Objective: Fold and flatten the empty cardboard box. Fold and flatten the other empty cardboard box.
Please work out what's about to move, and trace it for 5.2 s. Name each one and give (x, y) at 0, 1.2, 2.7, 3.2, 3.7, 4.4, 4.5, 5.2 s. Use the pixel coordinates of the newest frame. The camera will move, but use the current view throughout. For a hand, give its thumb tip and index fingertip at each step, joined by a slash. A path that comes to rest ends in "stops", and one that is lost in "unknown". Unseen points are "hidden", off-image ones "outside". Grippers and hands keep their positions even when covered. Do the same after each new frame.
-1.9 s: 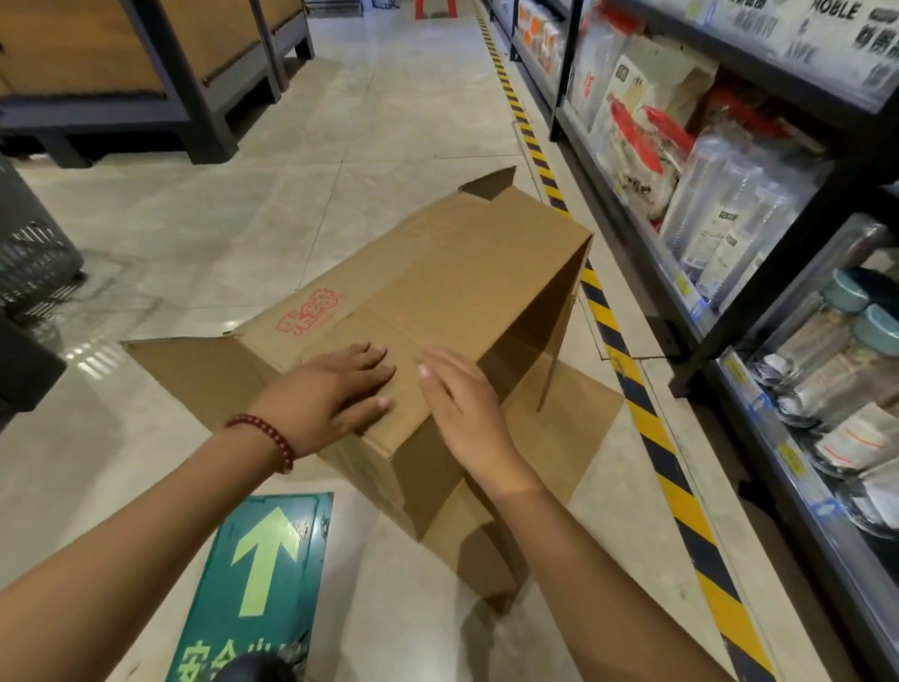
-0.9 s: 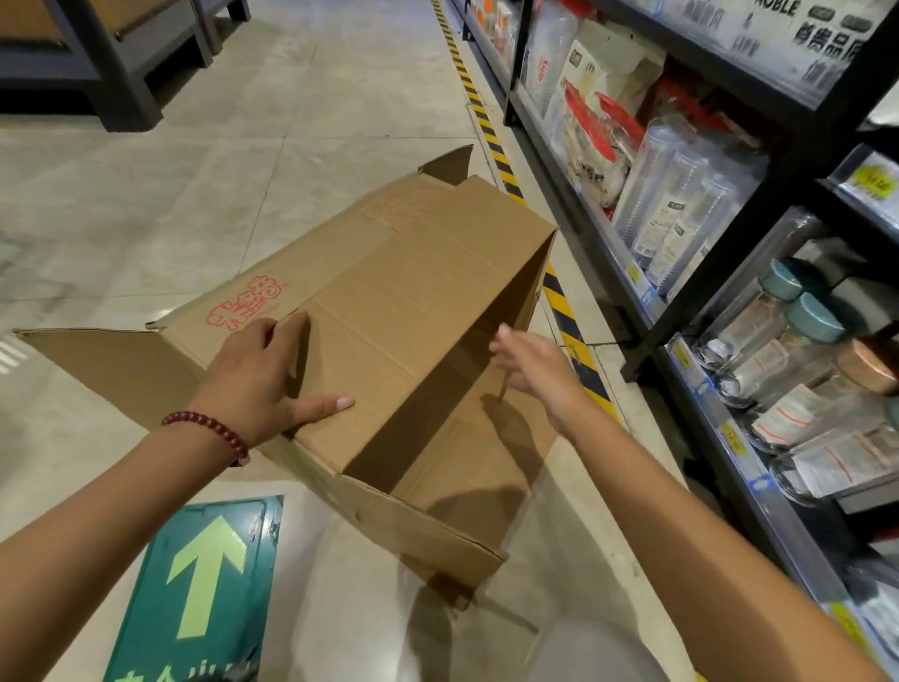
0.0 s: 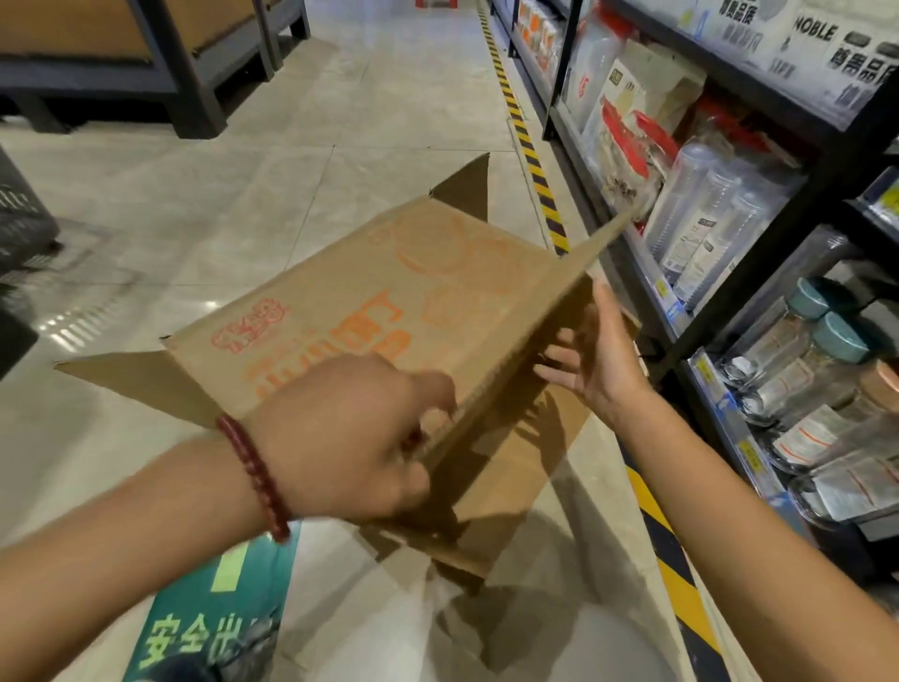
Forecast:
brown cardboard box with orange print: (407, 337) (399, 453) (393, 436) (391, 432) (358, 424) (360, 386) stops
left hand: (447, 470)/(465, 403) (328, 532)/(309, 486) unknown
right hand: (583, 276)/(566, 297) (505, 528)/(537, 528) (461, 525)/(483, 486) (510, 525)/(542, 525) (493, 479)/(510, 460) (486, 443)/(502, 413) (482, 424)/(498, 388) unknown

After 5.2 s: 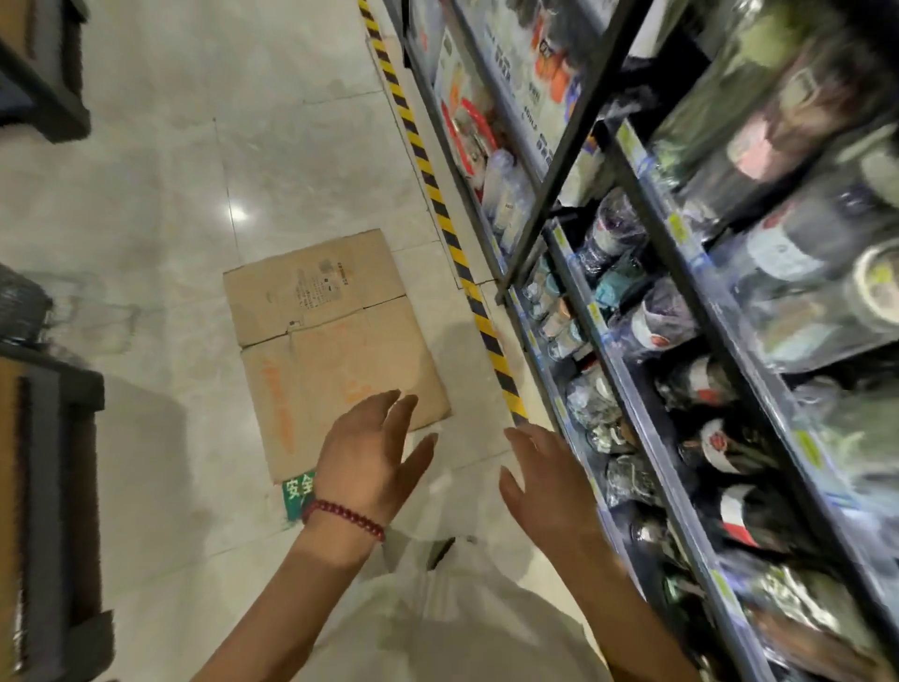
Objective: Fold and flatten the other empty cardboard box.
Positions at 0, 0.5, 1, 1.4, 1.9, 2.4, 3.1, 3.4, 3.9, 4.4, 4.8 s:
left hand: (431, 436)/(406, 411) (552, 471)/(536, 438) outside outside outside outside outside outside outside outside outside
right hand: (506, 480)/(509, 449) (612, 563)/(649, 546) outside outside outside outside outside outside outside outside outside

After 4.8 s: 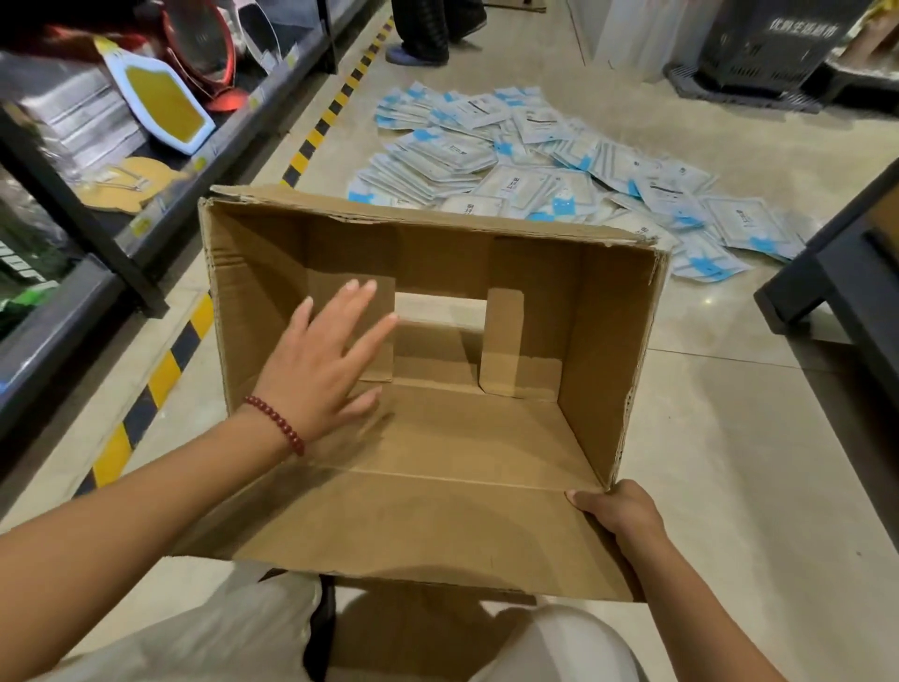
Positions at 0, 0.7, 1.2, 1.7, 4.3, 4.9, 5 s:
yellow chicken cake cardboard box: (428, 387) (417, 369) (406, 378) (413, 382) hidden (416, 380) (423, 388)
left hand: (380, 398)/(388, 318) (362, 300)/(410, 244) (372, 385)/(420, 315) (362, 389)/(413, 318) unknown
right hand: (568, 490)/(590, 502) (535, 493)/(558, 483) (610, 408)/(626, 361) (618, 407)/(626, 405) unknown

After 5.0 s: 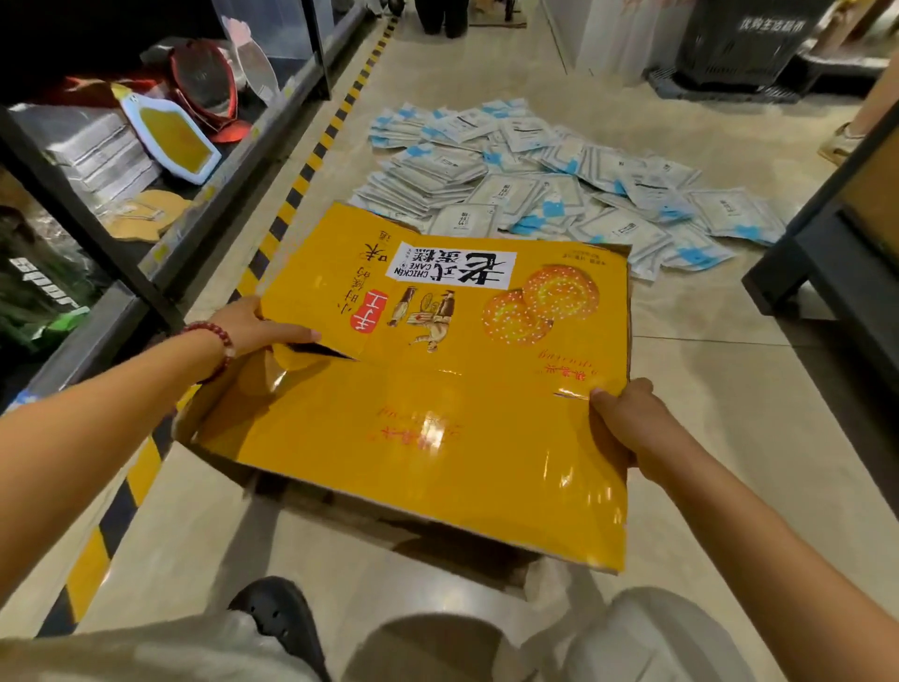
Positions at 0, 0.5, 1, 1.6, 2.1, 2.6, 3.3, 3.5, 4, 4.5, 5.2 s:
yellow chicken cake cardboard box: (428, 380) (445, 392) (403, 386) (411, 375) (411, 343) (356, 332) (367, 333) (368, 341) (363, 334) (360, 330) (359, 356)
left hand: (331, 335)/(272, 312) (347, 292)/(318, 267) (547, 472)/(508, 376) (481, 526)/(524, 408) (317, 445)/(413, 364) (365, 462)/(404, 353) (352, 415)/(375, 348) (275, 323)/(288, 321) (372, 376)/(382, 326) (380, 364)/(389, 311) (364, 401)/(375, 348)
right hand: (592, 383)/(616, 385) (532, 536)/(532, 523) (612, 375)/(623, 383) (587, 351)/(614, 364) (514, 376)/(545, 392) (439, 399)/(455, 408) (606, 333)/(583, 357) (423, 343)/(417, 299) (449, 369)/(453, 380) (480, 447)/(480, 459) (516, 258)/(523, 271)

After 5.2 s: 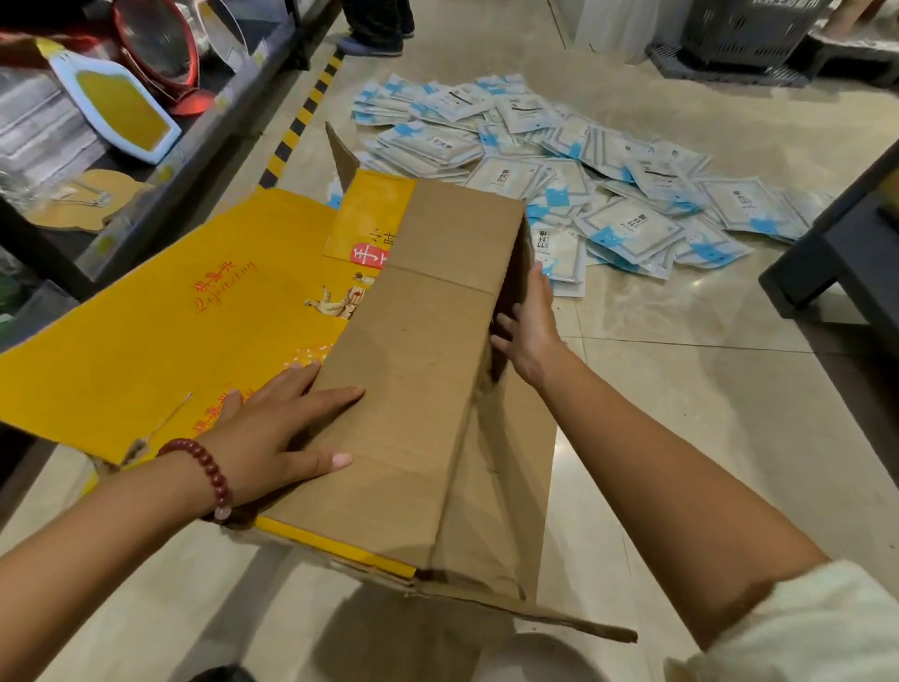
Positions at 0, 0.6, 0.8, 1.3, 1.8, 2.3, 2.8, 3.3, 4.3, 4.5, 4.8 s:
yellow chicken cake cardboard box: (344, 387) (395, 403) (402, 440) (391, 491) (394, 530) (383, 519) (385, 533) (360, 507) hidden hidden hidden
left hand: (350, 451)/(363, 382) (364, 415)/(385, 303) (494, 473)/(474, 328) outside/(461, 577) outside/(398, 628) (245, 595)/(184, 540) (212, 600)/(174, 601) (80, 504)/(65, 490) unknown
right hand: (534, 263)/(539, 276) (565, 292)/(597, 281) (507, 237)/(515, 256) (585, 466)/(584, 444) (557, 571)/(575, 551) (534, 632)/(590, 611) (563, 607)/(584, 609) (660, 555)/(686, 575) unknown

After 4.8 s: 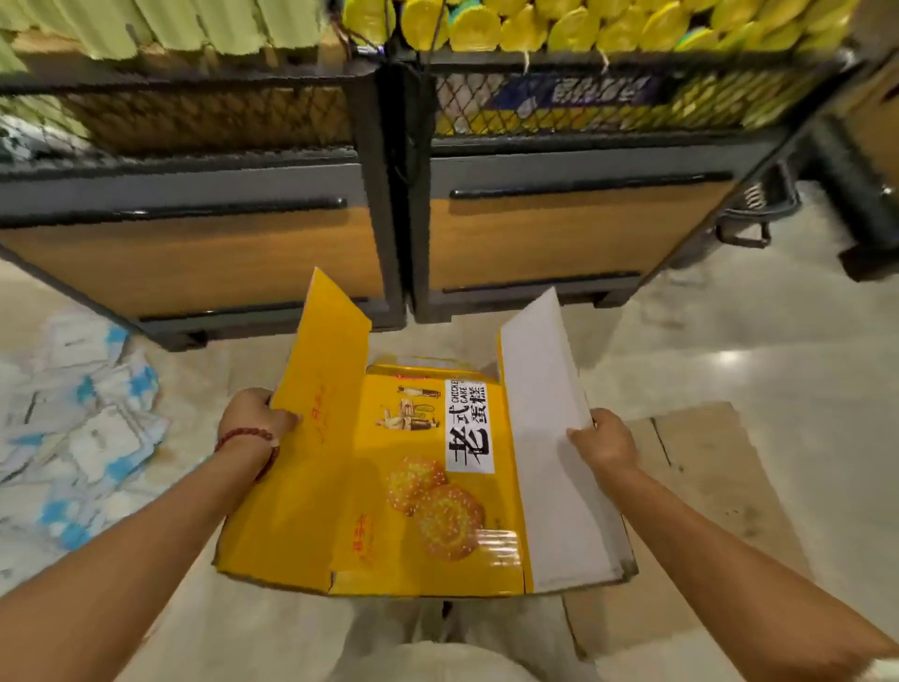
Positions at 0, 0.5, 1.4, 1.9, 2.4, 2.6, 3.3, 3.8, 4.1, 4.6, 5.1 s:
brown cardboard box with orange print: (695, 506) (695, 506) (695, 506) (695, 506) (695, 506) (695, 506) (695, 506) (695, 506) (695, 506) (705, 520) (875, 507)
yellow chicken cake cardboard box: (428, 457) (684, 545) (671, 546) (670, 526) (640, 526) (626, 524) (625, 523) (622, 523) (621, 524) (646, 524) (724, 527)
left hand: (300, 414)/(288, 424) (609, 404)/(602, 400) (627, 464)/(629, 462) (623, 463)/(618, 457) (572, 464)/(567, 455) (557, 471)/(550, 446) (557, 470)/(544, 439) (550, 467)/(538, 440) (551, 464)/(536, 435) (577, 470)/(571, 451) (671, 449)/(666, 435)
right hand: (573, 428)/(575, 424) (859, 664)/(853, 659) (701, 668)/(700, 675) (683, 626)/(682, 635) (627, 634)/(627, 646) (612, 614)/(613, 649) (601, 615)/(603, 645) (596, 620)/(601, 644) (599, 609)/(601, 643) (617, 618)/(623, 633) (738, 646)/(742, 664)

